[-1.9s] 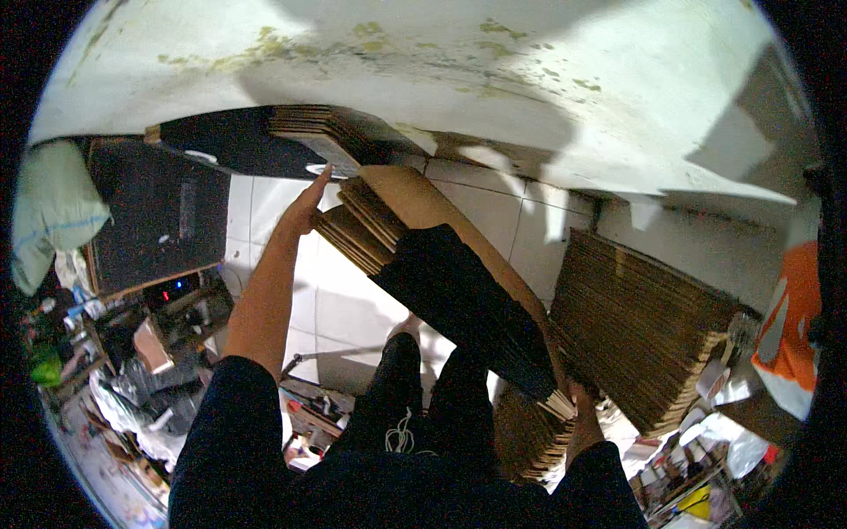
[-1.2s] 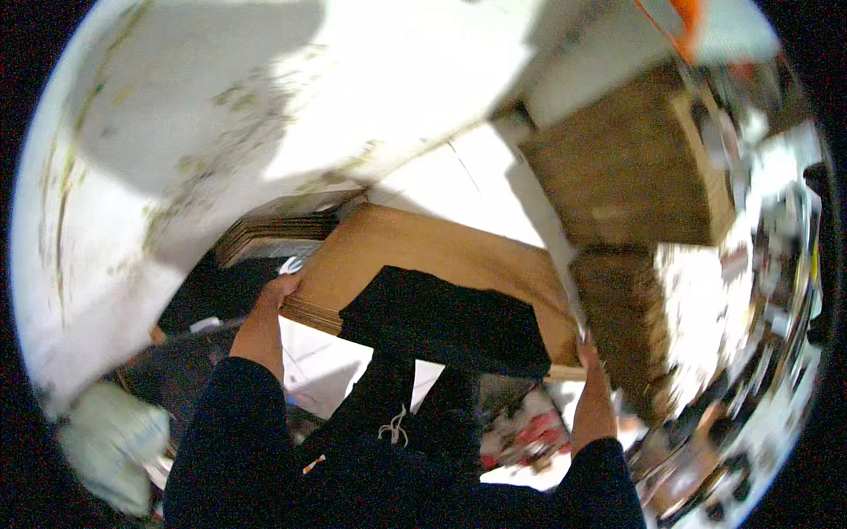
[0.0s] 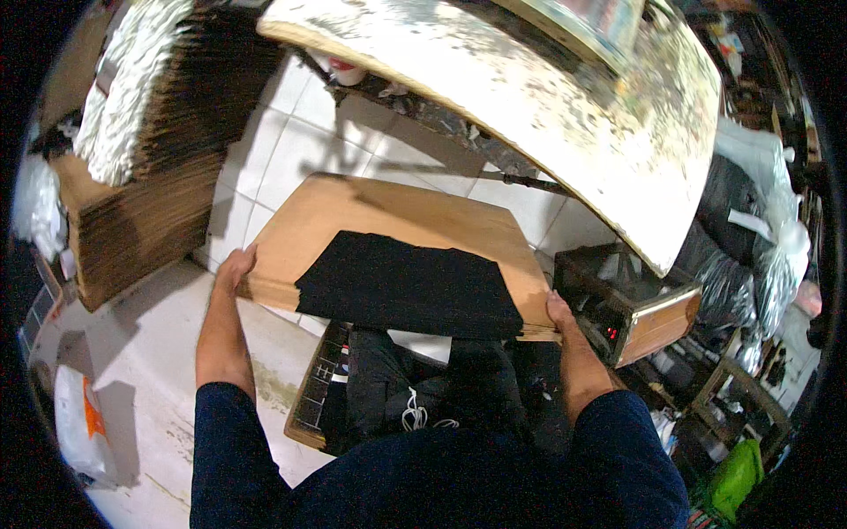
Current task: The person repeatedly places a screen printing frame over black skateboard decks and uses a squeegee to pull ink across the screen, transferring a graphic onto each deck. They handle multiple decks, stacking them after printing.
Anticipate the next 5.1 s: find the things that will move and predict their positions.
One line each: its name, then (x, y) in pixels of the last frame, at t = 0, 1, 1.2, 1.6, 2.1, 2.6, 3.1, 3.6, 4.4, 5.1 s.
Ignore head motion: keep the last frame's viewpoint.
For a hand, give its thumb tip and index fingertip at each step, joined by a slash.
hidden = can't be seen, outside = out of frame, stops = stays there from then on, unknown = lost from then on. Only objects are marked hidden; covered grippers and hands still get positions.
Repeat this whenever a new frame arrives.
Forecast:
stack of wooden boards with black fabric: (404, 264) (472, 175) stops
stack of wooden boards with black fabric: (324, 390) (324, 390) (324, 390) (375, 434) (365, 438) (371, 428) (389, 409) (385, 393) (307, 303) (272, 255)
left hand: (256, 246)/(249, 266) (303, 279)/(310, 291) (370, 421)/(373, 425) (424, 453)/(410, 470) (426, 447)/(413, 463) (446, 445)/(449, 445) (499, 429)/(511, 424) (498, 427)/(511, 421) (403, 417)/(422, 415) (182, 318)/(194, 332)
right hand: (545, 293)/(546, 291) (617, 229)/(615, 236) (636, 237)/(622, 240) (515, 254)/(524, 254) (292, 377)/(297, 359) (278, 385)/(293, 360) (313, 362)/(313, 349) (313, 333)/(308, 325) (310, 176)/(309, 170) (387, 197)/(396, 189)

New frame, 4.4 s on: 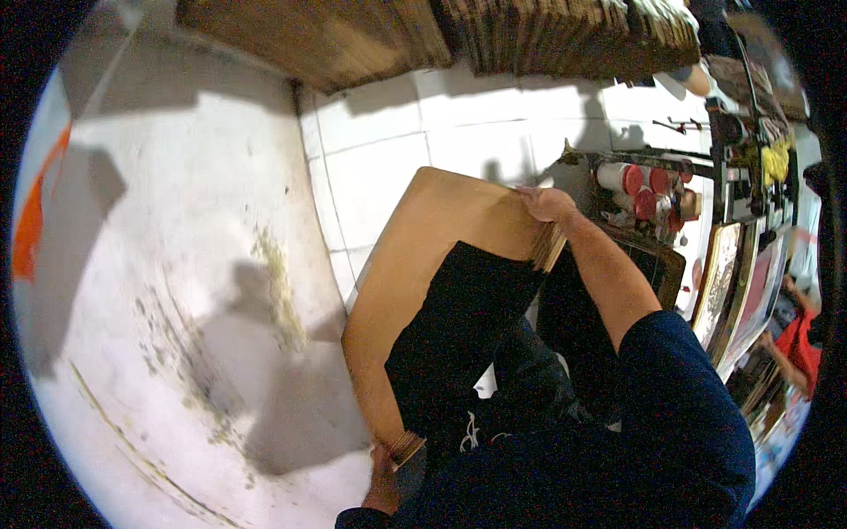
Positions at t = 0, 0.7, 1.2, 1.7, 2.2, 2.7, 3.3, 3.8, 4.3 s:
stack of wooden boards with black fabric: (437, 304) (439, 221) (437, 282) (507, 329) (556, 332) (593, 397) (603, 383) stops
left hand: (376, 420)/(387, 426) (239, 154)/(231, 177) (304, 120)/(267, 124) (521, 160)/(494, 139) (593, 159)/(579, 174) (600, 213)/(581, 218) (576, 395)/(570, 375) (511, 397)/(493, 381) (605, 399)/(596, 378)
right hand: (523, 203)/(518, 189) (540, 272)/(542, 267) (478, 369)/(479, 362) (486, 414)/(480, 411) (543, 414)/(537, 409) (583, 422)/(569, 409) (559, 444)/(563, 449) (544, 428)/(553, 426) (556, 450)/(558, 443)

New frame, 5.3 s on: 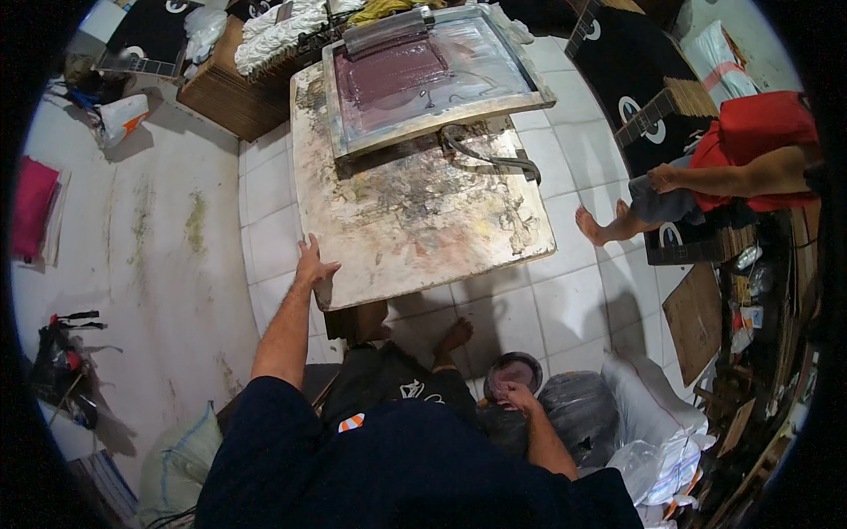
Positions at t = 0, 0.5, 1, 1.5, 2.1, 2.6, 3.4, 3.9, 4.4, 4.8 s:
screen printing frame: (430, 79) (430, 79) (428, 84) (424, 91) outside outside outside outside stops
bent metal prop bar: (490, 156) (490, 156) (491, 159) (584, 183) hidden hidden hidden hidden hidden hidden
single board with black printed fabric: hidden hidden hidden hidden hidden (333, 231) (281, 201) (199, 133) (338, 175) (375, 179)
left hand: (340, 268)/(307, 231) (350, 272)/(316, 237) (339, 165)/(359, 175) (341, 175)/(358, 181) (312, 168)/(314, 168) (347, 296)/(341, 289) (274, 283)/(271, 285) (206, 196)/(200, 191) (342, 257)/(321, 255) (299, 318)/(314, 327)
right hand: (498, 392)/(499, 385) (565, 318)/(582, 298) (466, 164)/(478, 143) (582, 161)/(594, 156) outside outside outside outside outside outside

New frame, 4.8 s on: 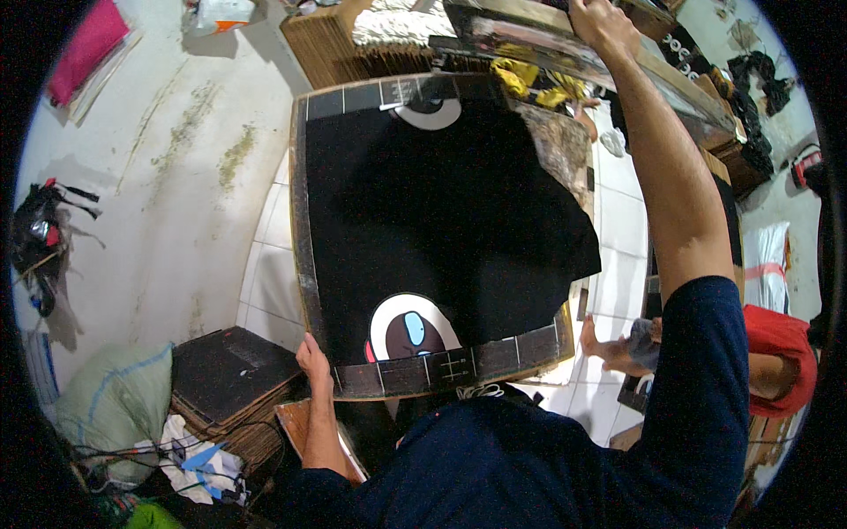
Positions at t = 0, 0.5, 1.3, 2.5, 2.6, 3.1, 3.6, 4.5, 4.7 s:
screen printing frame: (589, 60) (595, 64) hidden (526, 166) stops
ink-stained squeegee: (527, 103) (527, 103) (527, 103) (527, 103) (524, 103) (516, 112) (525, 135) (524, 163) (527, 148)
single board with black printed fabric: (443, 238) (481, 250) stops
left hand: (308, 330)/(317, 342) (347, 302)/(341, 314) (357, 303)/(327, 299) (447, 234)/(416, 218) (460, 244)/(424, 200) (457, 251)/(427, 202) (457, 251)/(428, 205) (456, 243)/(427, 203) (454, 244)/(431, 204)
right hand: outside/(592, 11) outside/(597, 9) outside (533, 132)/(547, 107) (530, 114)/(540, 84) (525, 114)/(526, 100) (529, 146)/(529, 133) (535, 168)/(527, 155) (533, 158)/(530, 143)

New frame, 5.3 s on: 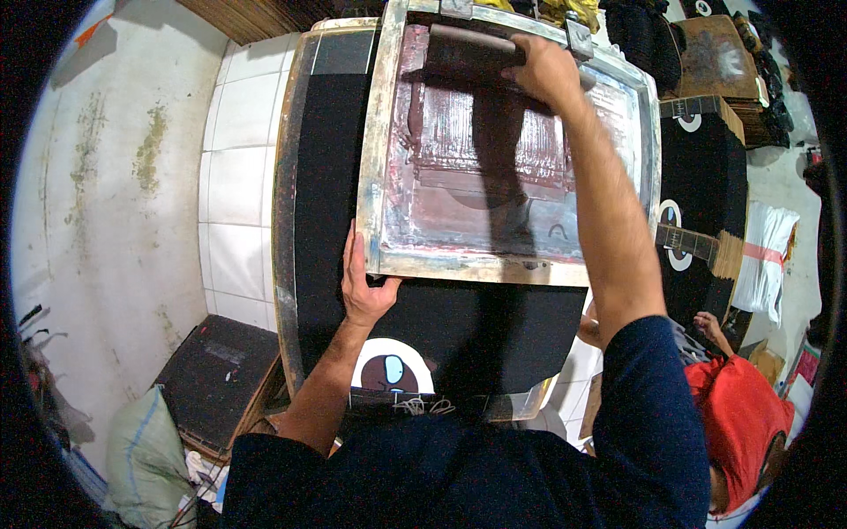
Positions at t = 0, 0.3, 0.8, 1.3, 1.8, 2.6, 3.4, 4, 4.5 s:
screen printing frame: (510, 152) (508, 151) (493, 158) outside outside (655, 2) (643, 57) (680, 84) (696, 104)
ink-stained squeegee: (506, 56) (496, 168) (539, 198) hidden hidden hidden hidden hidden hidden
single board with black printed fabric: hidden hidden hidden hidden (318, 228) (222, 365) (357, 285) (389, 243) (435, 261)
left hand: (404, 266)/(360, 232) (405, 264)/(361, 230) (425, 276)/(319, 192) (305, 295)/(310, 295) (298, 328)/(293, 321) (158, 348)/(150, 344) (481, 407)/(479, 383) (266, 364)/(284, 369) (290, 343)/(299, 349)
right hand: (510, 73)/(511, 48) (519, 177)/(508, 153) (582, 232)/(594, 203) unknown

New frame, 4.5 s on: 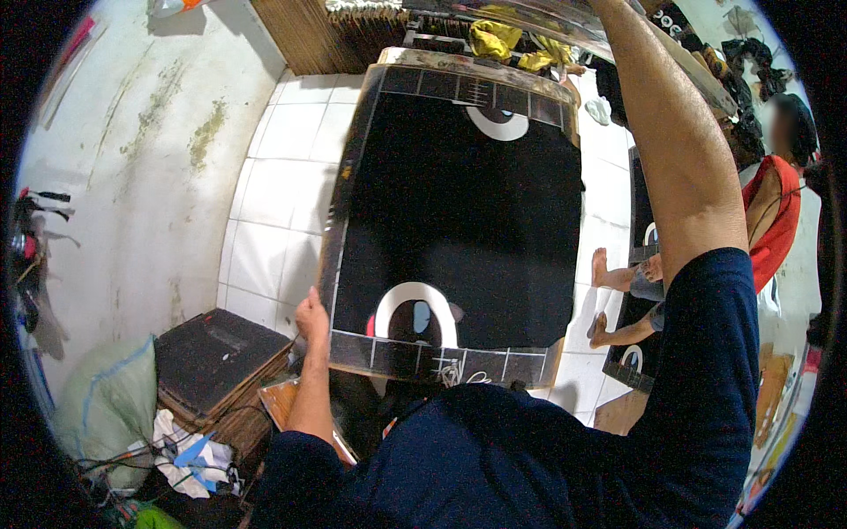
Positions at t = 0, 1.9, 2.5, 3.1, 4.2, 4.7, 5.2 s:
screen printing frame: (596, 33) (513, 135) (508, 132) (510, 136) (500, 123) (500, 123) (525, 116)
ink-stained squeegee: hidden (507, 137) (507, 90) (505, 91) (505, 123) (498, 116) (518, 155)
left hand: (311, 285)/(316, 303) (410, 179)/(392, 180) (438, 220)/(403, 174) (433, 220)/(402, 173) (436, 212)/(406, 171) (436, 210)/(407, 172) (430, 179)/(390, 135)
right hand: outside (518, 141)/(510, 126) (506, 96)/(510, 81) (506, 93)/(510, 81) (515, 130)/(516, 113) (507, 127)/(509, 112) (535, 164)/(527, 143)

